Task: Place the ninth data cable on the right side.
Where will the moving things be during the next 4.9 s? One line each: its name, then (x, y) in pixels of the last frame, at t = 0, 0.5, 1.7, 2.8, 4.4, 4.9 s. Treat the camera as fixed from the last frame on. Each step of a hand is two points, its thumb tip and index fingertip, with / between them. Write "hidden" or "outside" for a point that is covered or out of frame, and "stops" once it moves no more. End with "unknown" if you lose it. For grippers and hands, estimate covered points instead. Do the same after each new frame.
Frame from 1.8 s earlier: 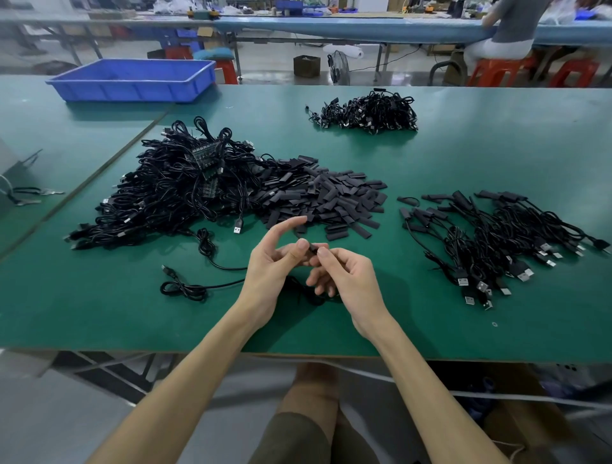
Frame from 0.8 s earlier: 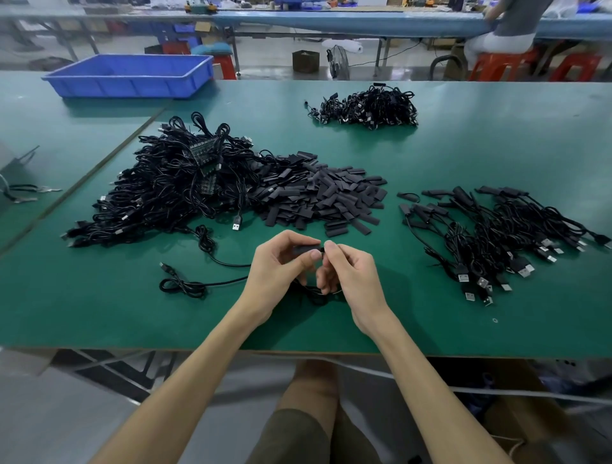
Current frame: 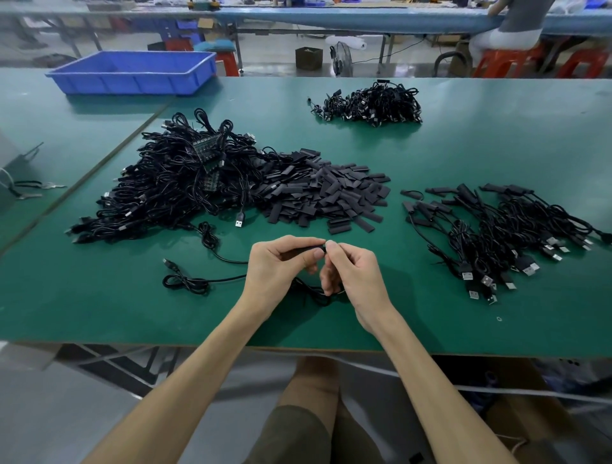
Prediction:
black USB data cable: (318, 296) (319, 295) (320, 296) (317, 292) (380, 211) (410, 193)
flat black protective sleeve: (310, 250) (309, 249) (316, 248) (315, 237) hidden (373, 170)
left hand: (320, 254)/(321, 242) (321, 251)/(322, 246) (313, 246)/(319, 252) (302, 238)/(308, 225) (358, 195)/(365, 209) (435, 181)/(424, 185)
right hand: (330, 242)/(327, 269) (328, 243)/(325, 270) (328, 244)/(326, 270) (331, 240)/(323, 263) (358, 224)/(347, 218) (343, 250)/(331, 231)

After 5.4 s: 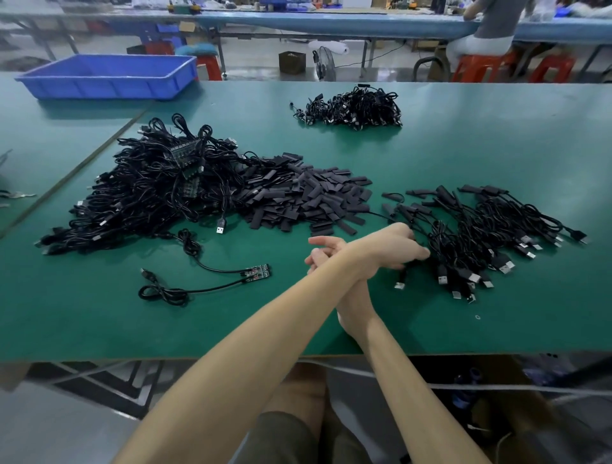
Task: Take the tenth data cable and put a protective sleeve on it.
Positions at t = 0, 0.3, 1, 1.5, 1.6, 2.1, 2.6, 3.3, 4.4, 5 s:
black USB data cable: (409, 239) (419, 261) (415, 255) stops
black USB data cable: (191, 247) (191, 247) (191, 247) (220, 264) (218, 262) (217, 264) (220, 265) (238, 256) (277, 259) (278, 261)
black USB data cable: (173, 296) (173, 296) (169, 289) (231, 297) (232, 299) (207, 295) (204, 294) (201, 298) (152, 299) (152, 299)
left hand: (423, 250)/(408, 238) (416, 243)/(415, 231) (271, 276)/(265, 259) (294, 257)/(293, 255) (293, 258)/(293, 256) (295, 259)/(295, 257) (297, 256)/(297, 255) (313, 239)/(324, 236) (272, 215)/(250, 221) (289, 210)/(290, 217)
right hand: (318, 264)/(312, 253) (315, 254)/(312, 248) (311, 250)/(304, 253) (302, 259)/(303, 254) (303, 258)/(304, 253) (304, 262)/(304, 260) (308, 259)/(308, 260) (317, 244)/(304, 240) (333, 238)/(330, 223) (320, 244)/(312, 234)

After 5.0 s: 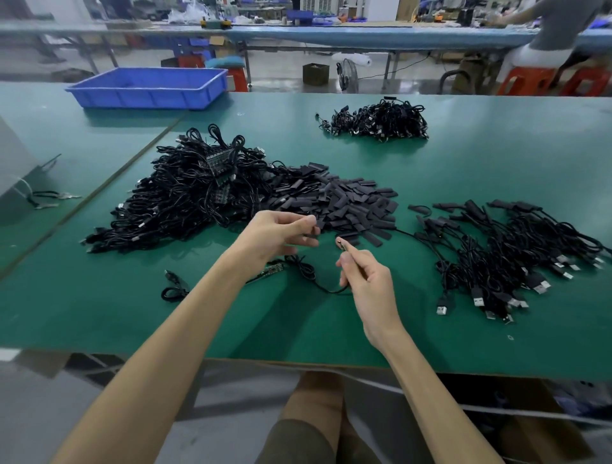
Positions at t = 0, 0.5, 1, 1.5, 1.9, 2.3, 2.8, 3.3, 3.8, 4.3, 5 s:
black USB data cable: (304, 269) (309, 276) (314, 283) (318, 288) (318, 290) (319, 290) (318, 289) (320, 290) (312, 286) (314, 284) (302, 280)
flat black protective sleeve: (312, 231) (322, 234) (328, 240) (327, 243) (322, 244) (323, 246) (325, 243) (327, 245) (313, 244) (306, 262) (308, 273)
left hand: (317, 219)/(316, 226) (320, 227)/(326, 231) (326, 233)/(329, 238) (327, 246)/(328, 246) (322, 248)/(325, 247) (322, 248)/(326, 249) (326, 247)/(329, 248) (334, 252)/(334, 253) (317, 248)/(320, 241) (315, 265)/(311, 258) (310, 279)/(309, 274)
right hand: (346, 254)/(337, 244) (343, 252)/(332, 275) (340, 258)/(335, 248) (340, 260)/(341, 248) (334, 265)/(335, 249) (334, 264)/(336, 248) (341, 261)/(343, 259) (344, 260)/(343, 260) (336, 260)/(334, 257) (330, 267)/(326, 273) (322, 273)/(319, 278)

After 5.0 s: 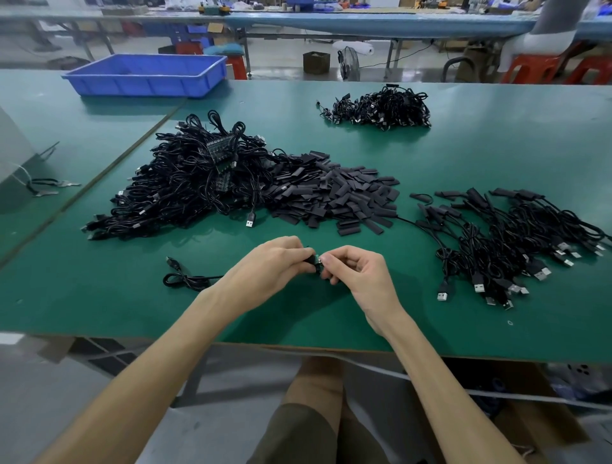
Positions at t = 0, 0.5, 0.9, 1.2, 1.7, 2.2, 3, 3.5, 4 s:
black USB data cable: (303, 266) (303, 265) (301, 263) (298, 249) (297, 248) (296, 248) (306, 254) stops

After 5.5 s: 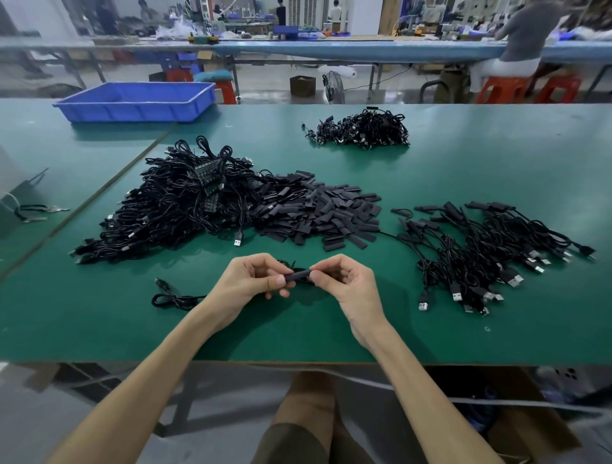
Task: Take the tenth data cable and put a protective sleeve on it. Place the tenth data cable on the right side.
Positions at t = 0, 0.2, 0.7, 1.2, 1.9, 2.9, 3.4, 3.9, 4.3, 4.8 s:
black USB data cable: (290, 267) (291, 270) (295, 276) (313, 256) (316, 250) (413, 237) (426, 265) stops
black USB data cable: (184, 301) (184, 301) (184, 301) (184, 301) (184, 301) (184, 301) (184, 301) (175, 300) (274, 305) (297, 318)
flat black protective sleeve: (297, 276) (298, 282) (300, 268) (296, 214) (276, 160) (430, 175) (417, 225) hidden hidden hidden
left hand: (288, 280)/(289, 274) (291, 289)/(288, 281) (291, 261)/(303, 267) (303, 226)/(315, 231) (285, 171)/(299, 181) (432, 178)/(430, 207) (404, 226)/(400, 222) (265, 303)/(262, 292) (326, 255)/(325, 252) (292, 222)/(301, 221)
right hand: (309, 278)/(313, 272) (308, 282)/(312, 277) (303, 279)/(312, 272) (297, 276)/(303, 252) (312, 260)/(317, 261) (357, 248)/(333, 260) (339, 255)/(332, 266) (333, 256)/(323, 262) (335, 246)/(306, 256) (332, 252)/(323, 266)

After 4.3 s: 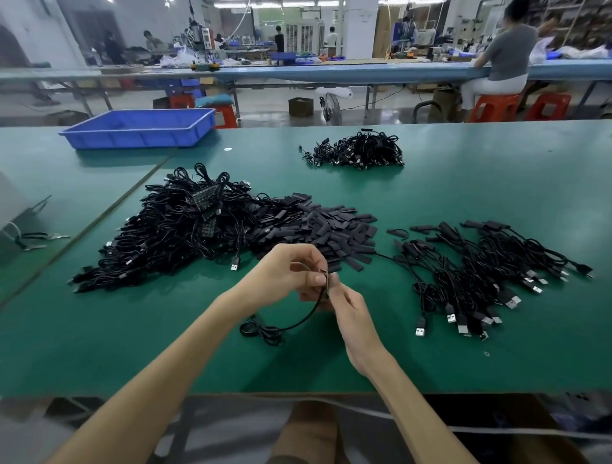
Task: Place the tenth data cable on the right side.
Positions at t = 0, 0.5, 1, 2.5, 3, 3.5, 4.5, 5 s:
black USB data cable: (270, 333) (293, 346) (295, 346) (302, 349) (302, 351) (296, 356) stops
left hand: (321, 280)/(320, 277) (289, 246)/(297, 245) (306, 252)/(303, 243) (296, 292)/(299, 283) (297, 296)/(298, 284) (289, 299)/(293, 287) stops
right hand: (330, 271)/(301, 281) (328, 277)/(319, 290) (329, 278)/(320, 289) (319, 292)/(316, 292) (319, 292)/(316, 294) (309, 299)/(308, 299) stops

